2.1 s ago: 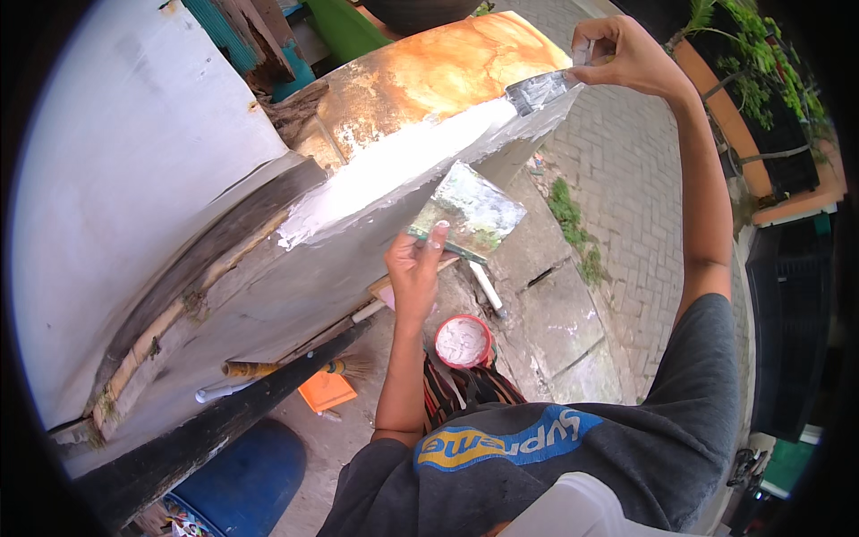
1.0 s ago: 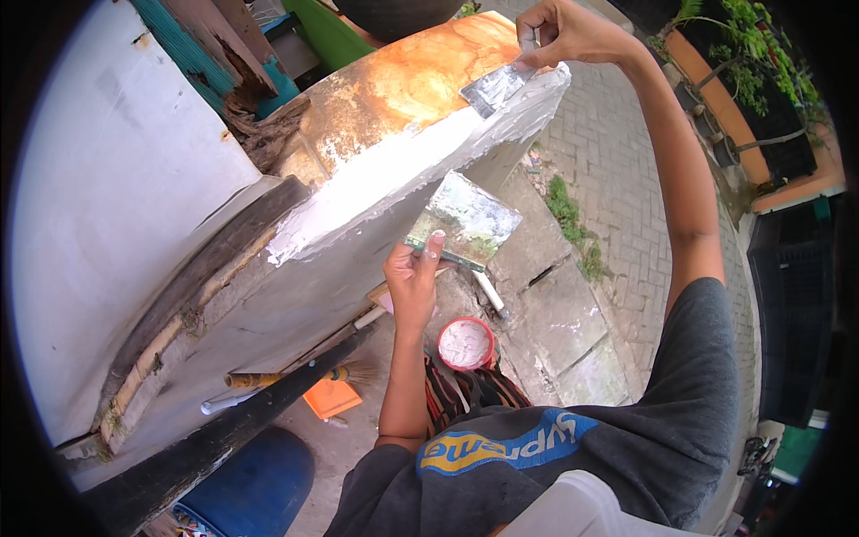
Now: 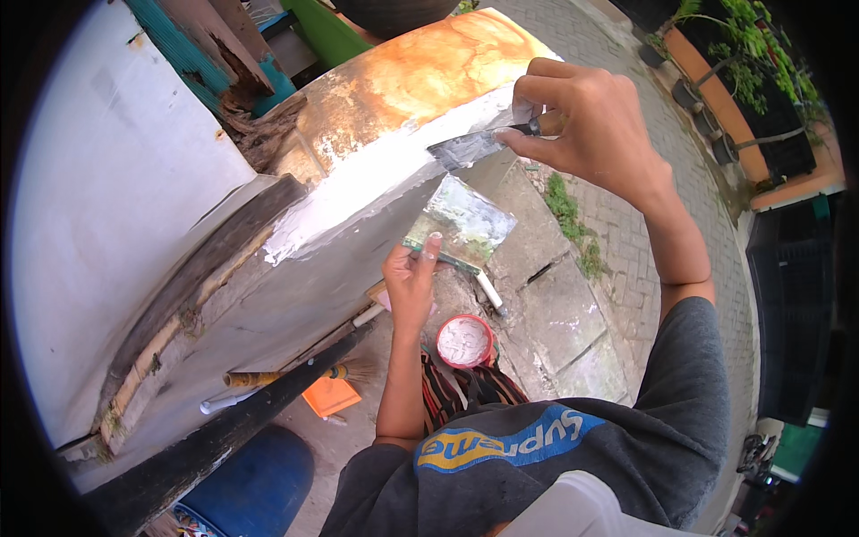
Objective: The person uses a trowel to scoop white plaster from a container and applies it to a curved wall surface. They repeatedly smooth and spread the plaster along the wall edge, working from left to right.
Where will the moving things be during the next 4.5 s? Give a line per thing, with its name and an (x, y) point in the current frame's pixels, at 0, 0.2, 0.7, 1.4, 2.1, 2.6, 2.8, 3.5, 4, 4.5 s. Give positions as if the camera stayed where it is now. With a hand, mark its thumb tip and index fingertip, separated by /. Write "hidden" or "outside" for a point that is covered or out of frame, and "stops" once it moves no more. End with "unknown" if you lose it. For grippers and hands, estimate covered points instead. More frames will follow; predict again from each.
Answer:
narrow putty knife with wooden handle: (494, 138) (519, 120) (565, 85) (582, 78) (571, 69) (545, 95) (525, 102) (572, 81) (557, 88) (591, 68)
wide rectangular metal scraper with green grip: (459, 223) (464, 220) (475, 213) (477, 211) (481, 212) (482, 205) (483, 209) (481, 212) (499, 204) (499, 208)
left hand: (435, 236)/(440, 238) (438, 232)/(443, 233) (449, 225)/(453, 226) (451, 224)/(454, 221) (455, 225)/(458, 224) (458, 218)/(461, 219) (458, 220)/(460, 223) (457, 224)/(459, 227) (475, 216)/(476, 216) (474, 219)/(477, 219)
right hand: (516, 134)/(532, 105) (537, 113)/(554, 89) (574, 84)/(592, 71) (588, 73)/(609, 68) (573, 65)/(592, 66) (556, 85)/(577, 70) (538, 91)/(562, 68) (582, 73)/(599, 62) (569, 79)/(587, 68) (597, 68)/(617, 68)

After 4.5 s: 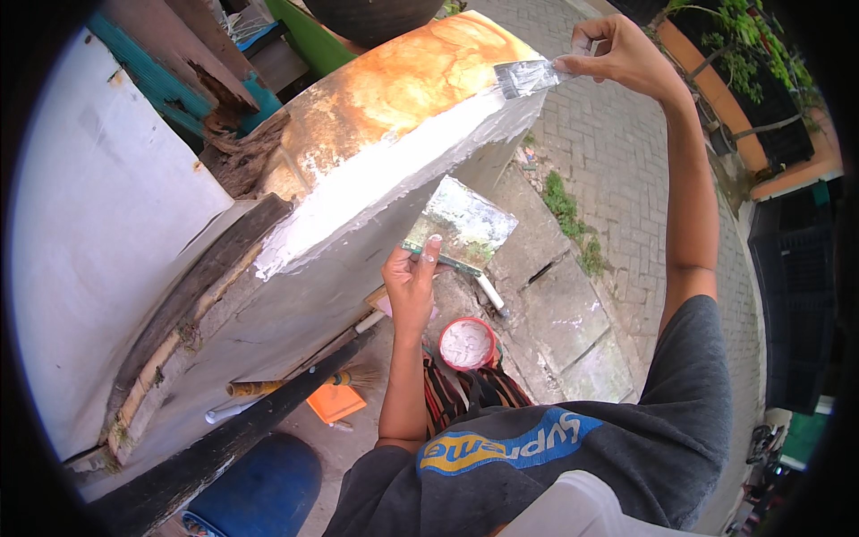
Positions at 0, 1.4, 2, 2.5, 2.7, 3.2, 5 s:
narrow putty knife with wooden handle: (550, 71) (549, 66) (556, 59) (548, 70) (580, 60) (545, 71) (576, 64)
wide rectangular metal scraper with green grip: (460, 226) (460, 228) (462, 223) (462, 221) (464, 220) (471, 220) (497, 224)
left hand: (434, 238)/(439, 237) (434, 241)/(439, 241) (435, 236)/(440, 236) (437, 233)/(440, 230) (441, 232)/(443, 230) (451, 232)/(453, 230) (473, 235)/(475, 235)
right hand: (556, 70)/(580, 67) (564, 58)/(579, 40) (566, 54)/(581, 49) (562, 60)/(581, 49) (589, 53)/(606, 47) (567, 59)/(593, 43) (579, 61)/(602, 62)

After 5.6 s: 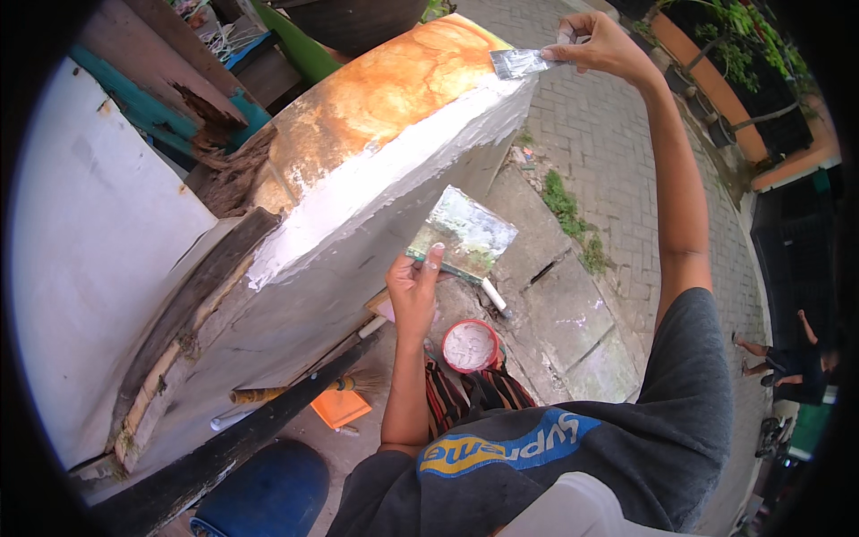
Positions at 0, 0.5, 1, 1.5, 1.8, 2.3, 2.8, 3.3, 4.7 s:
narrow putty knife with wooden handle: (545, 59) (545, 69) (557, 68) (573, 64) (580, 61) (569, 64) (563, 62) (572, 64) (578, 46)
wide rectangular metal scraper with green grip: (462, 235) (464, 230) (475, 223) (480, 222) (490, 219) (503, 213) (495, 212) (498, 214) (509, 202)
left hand: (437, 247)/(440, 245) (441, 241)/(443, 239) (452, 236)/(453, 232) (458, 234)/(458, 227) (469, 230)/(469, 224) (483, 221)/(483, 219) (473, 223)/(474, 220) (475, 224)/(475, 219) (489, 211)/(488, 207)
right hand: (543, 56)/(572, 57) (546, 66)/(569, 63) (558, 64)/(577, 63) (577, 60)/(592, 58) (587, 57)/(600, 55) (578, 59)/(593, 58) (568, 58)/(586, 59) (578, 60)/(594, 61) (582, 44)/(593, 44)

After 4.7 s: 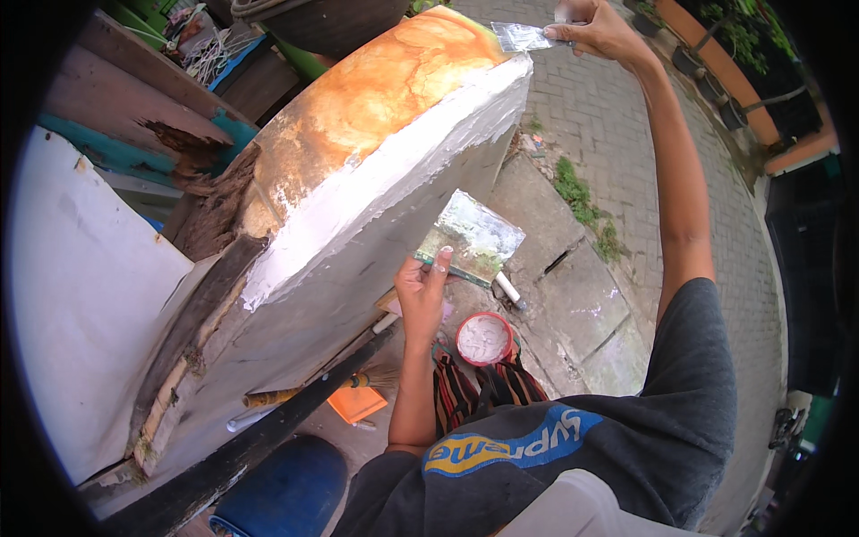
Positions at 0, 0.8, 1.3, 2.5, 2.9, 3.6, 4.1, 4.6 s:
narrow putty knife with wooden handle: (545, 36) (509, 50) (491, 50) (586, 39) (585, 44) (660, 266) (759, 301) (738, 331)
wide rectangular metal scraper with green grip: (468, 238) (460, 238) (452, 245) (522, 232) (520, 239) (636, 278) (719, 318) (727, 320)
left hand: (444, 252)/(446, 243) (436, 253)/(439, 246) (427, 258)/(430, 251) (498, 241)/(496, 232) (495, 247)/(493, 237) (630, 260)/(630, 257) (717, 311)/(721, 313) (727, 312)/(729, 313)
right hand: (548, 34)/(565, 31) (513, 41)/(533, 28) (496, 41)/(517, 25) (592, 35)/(606, 36) (589, 37)/(597, 47) (662, 263)/(665, 268) (762, 300)/(758, 304) (742, 334)/(736, 335)

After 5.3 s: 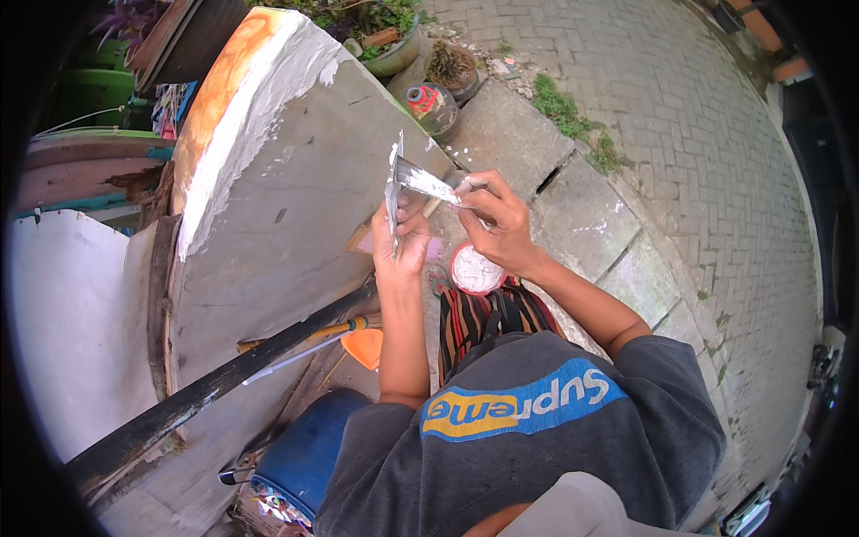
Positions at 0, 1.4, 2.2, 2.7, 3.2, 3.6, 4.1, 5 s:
narrow putty knife with wooden handle: (454, 196) (482, 212) (396, 279) (222, 74) (189, 74) (191, 56) (207, 110) (332, 181)
wide rectangular metal scraper with green grip: (393, 196) (407, 262) (382, 283) (263, 229) (240, 199) (242, 184) (222, 167) (293, 220)
left hand: (390, 192)/(397, 186) (413, 235)/(424, 236) (394, 263)/(403, 270) (247, 216)/(264, 211) (229, 188)/(243, 185) (232, 174)/(245, 171) (213, 158)/(223, 154) (290, 190)/(307, 187)
right hand: (457, 212)/(458, 205) (485, 208)/(485, 205) (396, 275)/(397, 274) (222, 84)/(225, 67) (202, 70)/(187, 75) (204, 52)/(189, 59) (218, 110)/(201, 113) (331, 173)/(332, 174)

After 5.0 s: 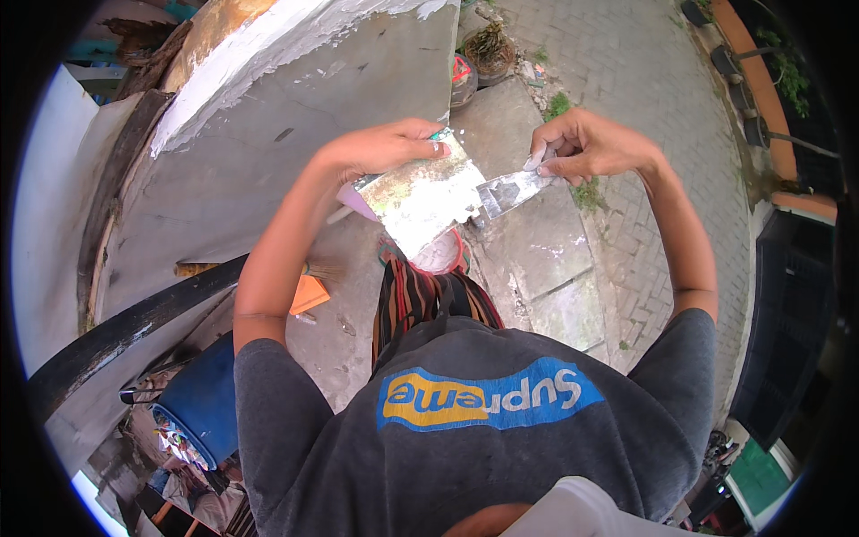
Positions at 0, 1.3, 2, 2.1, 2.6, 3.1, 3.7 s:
narrow putty knife with wooden handle: (536, 180) outside outside outside outside outside outside
wide rectangular metal scraper with green grip: (420, 192) (344, 81) (349, 68) (356, 69) (362, 65) (358, 70) (360, 60)
left hand: (457, 153)/(452, 151) (334, 45)/(355, 55) (341, 37)/(360, 48) (346, 38)/(364, 49) (350, 34)/(372, 46) (346, 40)/(364, 49) (351, 33)/(369, 41)
right hand: (545, 172)/(535, 169) outside outside outside outside outside outside

